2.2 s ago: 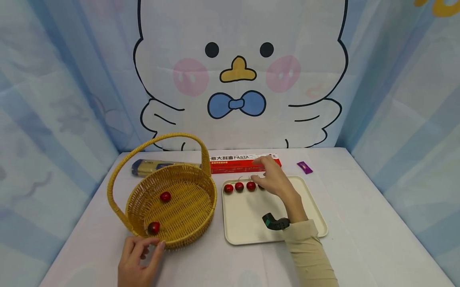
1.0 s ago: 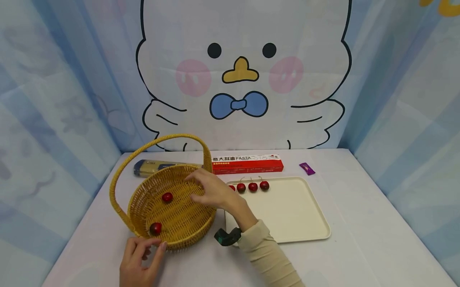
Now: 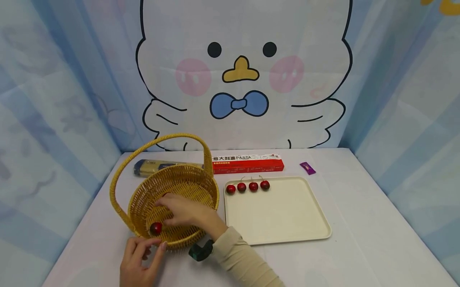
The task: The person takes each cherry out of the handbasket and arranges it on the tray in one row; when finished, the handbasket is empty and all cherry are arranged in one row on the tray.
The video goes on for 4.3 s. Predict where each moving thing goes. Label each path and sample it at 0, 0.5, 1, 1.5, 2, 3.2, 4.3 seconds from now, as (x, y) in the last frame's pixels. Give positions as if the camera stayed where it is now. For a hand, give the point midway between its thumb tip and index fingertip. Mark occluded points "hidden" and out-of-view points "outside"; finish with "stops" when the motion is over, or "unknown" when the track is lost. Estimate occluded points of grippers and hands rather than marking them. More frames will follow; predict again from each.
dark red cherry: (156, 229) (156, 229) (160, 228) (159, 220) (166, 208) (208, 187) (258, 177)
right hand: (161, 214) (157, 226) (161, 233) (159, 224) (164, 212) (203, 191) (255, 178)

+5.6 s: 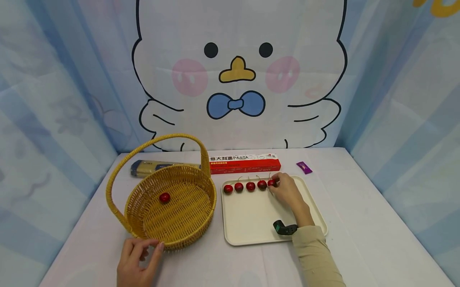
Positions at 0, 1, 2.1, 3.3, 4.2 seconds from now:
right hand: (272, 182) (262, 171) (207, 172) (166, 184) (168, 201)

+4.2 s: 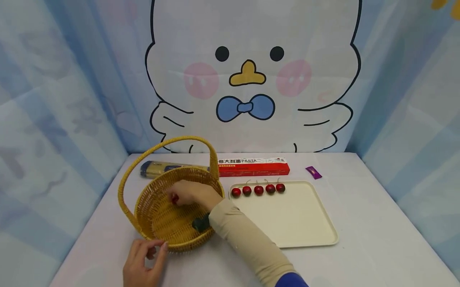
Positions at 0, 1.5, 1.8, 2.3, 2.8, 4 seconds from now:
dark red cherry: (175, 199) (218, 189) (235, 187) (257, 183) (279, 180) (291, 186)
right hand: (176, 202) (217, 191) (233, 190) (255, 185) (276, 180) (290, 184)

